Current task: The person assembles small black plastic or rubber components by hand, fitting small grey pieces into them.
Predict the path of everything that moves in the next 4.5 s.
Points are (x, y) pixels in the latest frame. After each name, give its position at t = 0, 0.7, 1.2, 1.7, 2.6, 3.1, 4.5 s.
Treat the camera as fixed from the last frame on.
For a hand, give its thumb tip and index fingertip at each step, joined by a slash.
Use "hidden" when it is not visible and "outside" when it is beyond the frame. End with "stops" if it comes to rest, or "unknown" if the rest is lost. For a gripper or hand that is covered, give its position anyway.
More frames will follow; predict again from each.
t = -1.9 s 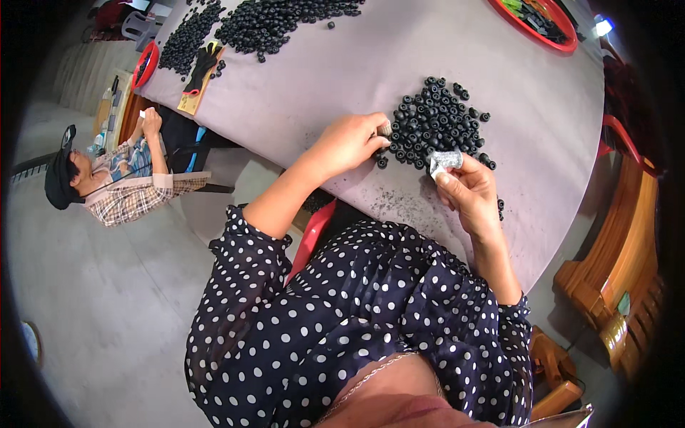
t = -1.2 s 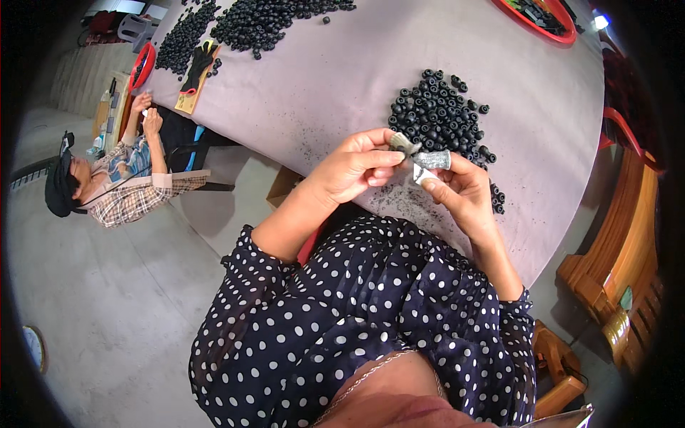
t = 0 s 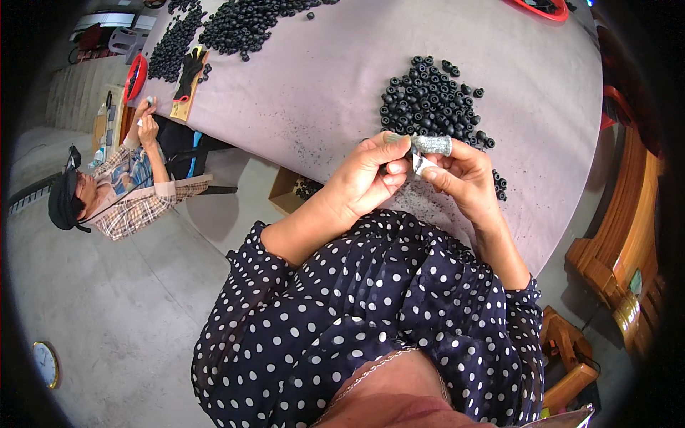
small white-wrapped trimming tool: (423, 165) (425, 169) (422, 168) (422, 167) (429, 155) (432, 159) (426, 140)
small black rubber cap: (410, 154) (413, 159) (410, 156) (411, 157) (275, 179) hidden hidden
left hand: (399, 139)/(402, 145) (405, 148)/(399, 153) (401, 141)/(400, 148) (404, 144)/(400, 147) (269, 164)/(279, 161) (257, 164)/(252, 161) (389, 119)/(399, 113)
right hand: (428, 175)/(422, 146) (431, 174)/(424, 152) (428, 176)/(421, 150) (428, 174)/(422, 150) (432, 162)/(427, 150) (434, 166)/(430, 153) (431, 147)/(428, 125)

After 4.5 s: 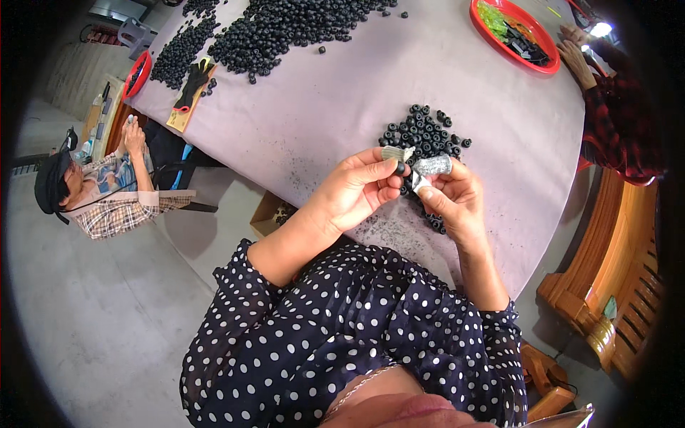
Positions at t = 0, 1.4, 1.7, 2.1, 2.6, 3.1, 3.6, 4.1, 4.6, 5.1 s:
small white-wrapped trimming tool: (420, 184) (410, 195) (408, 200) (408, 200) (407, 198) (414, 186) (413, 187) (410, 189) (398, 197) (397, 199)
small black rubber cap: (400, 168) (400, 189) (398, 185) (398, 188) (397, 189) (328, 178) hidden hidden hidden hidden
small black rubber cap: hidden hidden hidden hidden hidden (373, 185) (372, 185) (370, 177) (389, 179) (390, 183)
left hand: (388, 162)/(397, 158) (388, 182)/(389, 179) (388, 178)/(389, 178) (387, 179)/(389, 178) (386, 182)/(388, 179) (324, 154)/(343, 159) (369, 192)/(373, 180) (369, 183)/(371, 170) (378, 181)/(386, 173) (380, 182)/(388, 172)
right hand: (423, 191)/(423, 171) (413, 205)/(409, 185) (413, 206)/(408, 182) (413, 208)/(409, 182) (412, 205)/(408, 184) (416, 195)/(414, 182) (415, 192)/(412, 182) (413, 195)/(410, 183) (402, 205)/(401, 184) (401, 205)/(398, 183)

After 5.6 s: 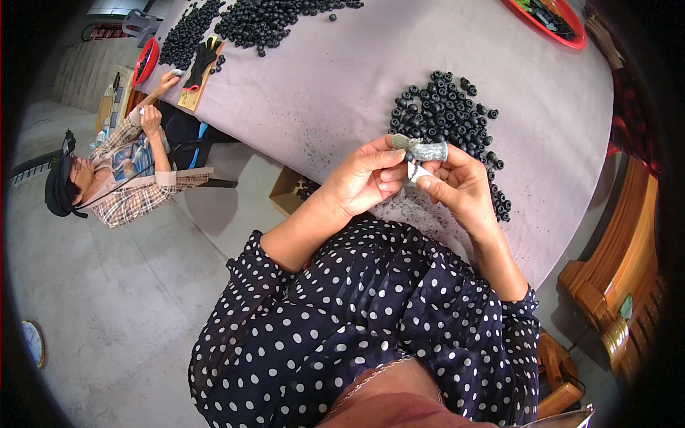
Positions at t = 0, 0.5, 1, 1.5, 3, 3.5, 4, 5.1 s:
small white-wrapped trimming tool: (417, 173) (418, 180) (421, 176) (417, 181) (417, 178) (421, 180) (456, 157) (422, 170)
small black rubber cap: (409, 156) (410, 163) (411, 169) (409, 166) (411, 161) (409, 166) (368, 164) hidden
left hand: (398, 152)/(408, 142) (399, 161)/(409, 145) (398, 165)/(412, 151) (397, 164)/(412, 149) (399, 159)/(411, 145) (399, 163)/(410, 148) (361, 140)/(385, 138) (400, 160)/(412, 161)
right hand: (422, 181)/(418, 158) (424, 186)/(416, 162) (426, 185)/(418, 165) (426, 187)/(418, 164) (423, 183)/(419, 162) (426, 183)/(421, 166) (456, 161)/(453, 145) (428, 177)/(424, 161)

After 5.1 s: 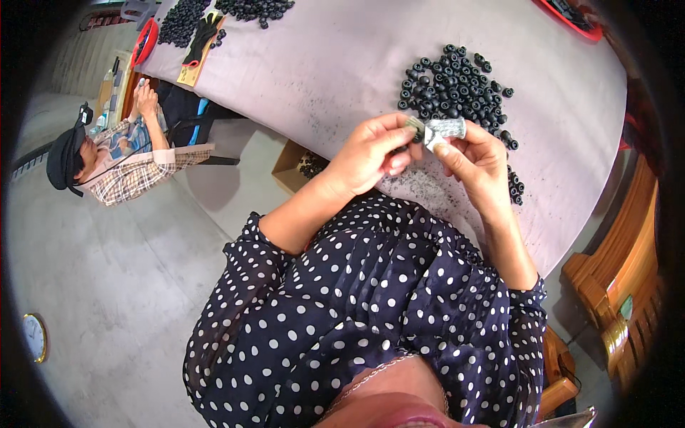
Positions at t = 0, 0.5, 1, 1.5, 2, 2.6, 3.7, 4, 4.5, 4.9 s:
small white-wrapped trimming tool: (433, 140) (443, 132) (425, 149) (425, 151) (432, 155) (424, 157) (430, 151) (429, 149) (442, 139) (443, 136)
small black rubber cap: hidden hidden hidden hidden hidden hidden (349, 149) (279, 167) hidden hidden
small black rubber cap: (417, 135) (416, 128) (415, 130) (413, 136) (418, 144) (414, 139) (355, 138) (284, 158) hidden hidden
left hand: (409, 129)/(422, 132) (407, 126)/(418, 126) (404, 125)/(415, 120) (402, 127)/(413, 128) (405, 135)/(407, 135) (400, 130)/(405, 132) (344, 126)/(364, 126) (277, 147)/(288, 144) (328, 111)/(330, 98) (406, 122)/(408, 104)
right hand: (440, 147)/(435, 131) (447, 141)/(444, 125) (429, 156)/(427, 132) (432, 160)/(426, 134) (433, 156)/(427, 139) (431, 161)/(427, 141) (433, 156)/(426, 142) (432, 157)/(426, 140) (444, 145)/(439, 131) (449, 143)/(444, 129)

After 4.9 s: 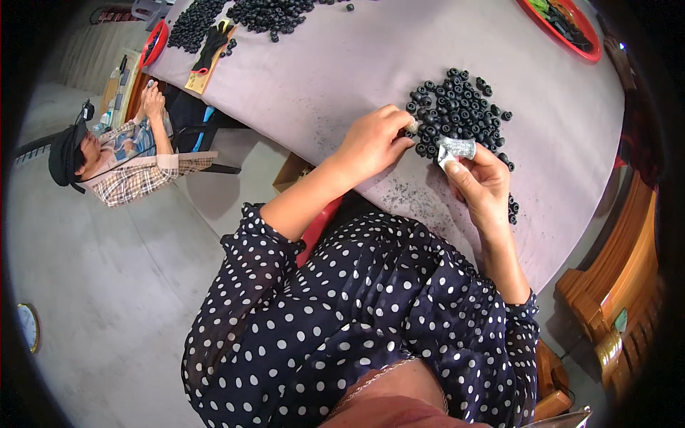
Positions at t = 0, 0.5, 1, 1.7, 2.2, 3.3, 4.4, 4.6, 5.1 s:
small white-wrapped trimming tool: (445, 158) (422, 172) (422, 172) (423, 173) (426, 177) (428, 172) stops
small black rubber cap: (409, 134) (414, 151) (407, 146) (414, 158) (416, 162) (374, 135) hidden hidden hidden
left hand: (410, 143)/(412, 126) (403, 146)/(417, 146) (396, 141)/(405, 139) (402, 151)/(410, 151) (404, 153)/(411, 151) (370, 107)/(389, 118) (411, 143)/(416, 138) (406, 137)/(414, 141) (407, 141)/(412, 147)
right hand: (450, 166)/(446, 152) (429, 179)/(425, 156) (429, 181)/(427, 156) (428, 182)/(426, 158) (431, 181)/(427, 159) (432, 172)/(428, 160) (432, 176)/(430, 154) stops

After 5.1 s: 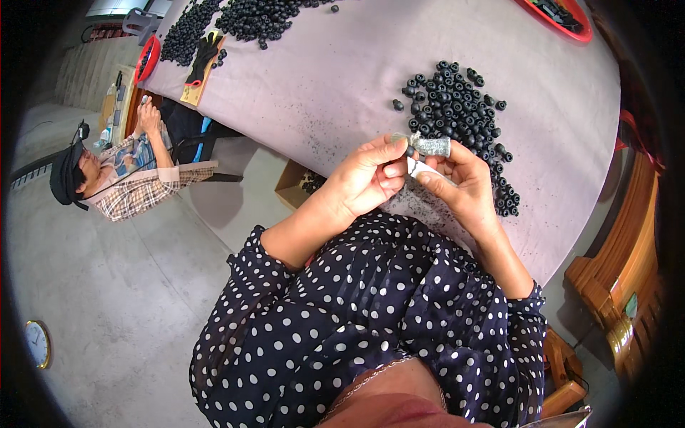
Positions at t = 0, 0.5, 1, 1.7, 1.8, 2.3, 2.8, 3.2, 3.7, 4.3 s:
small black rubber cap: (410, 150) (409, 157) (408, 156) (408, 157) (410, 160) (408, 156) (408, 159) (376, 141) hidden hidden
small black rubber cap: (397, 105) (397, 105) (397, 105) (397, 105) (397, 105) (397, 105) (397, 105) (397, 105) (398, 105) (410, 153)
left hand: (398, 141)/(404, 146) (399, 145)/(397, 152) (396, 144)/(396, 151) (396, 149)/(394, 155) (398, 151)/(399, 156) (395, 146)/(397, 153) (397, 153)/(394, 155) (367, 119)/(385, 124) (398, 113)/(400, 101) (407, 154)/(409, 148)

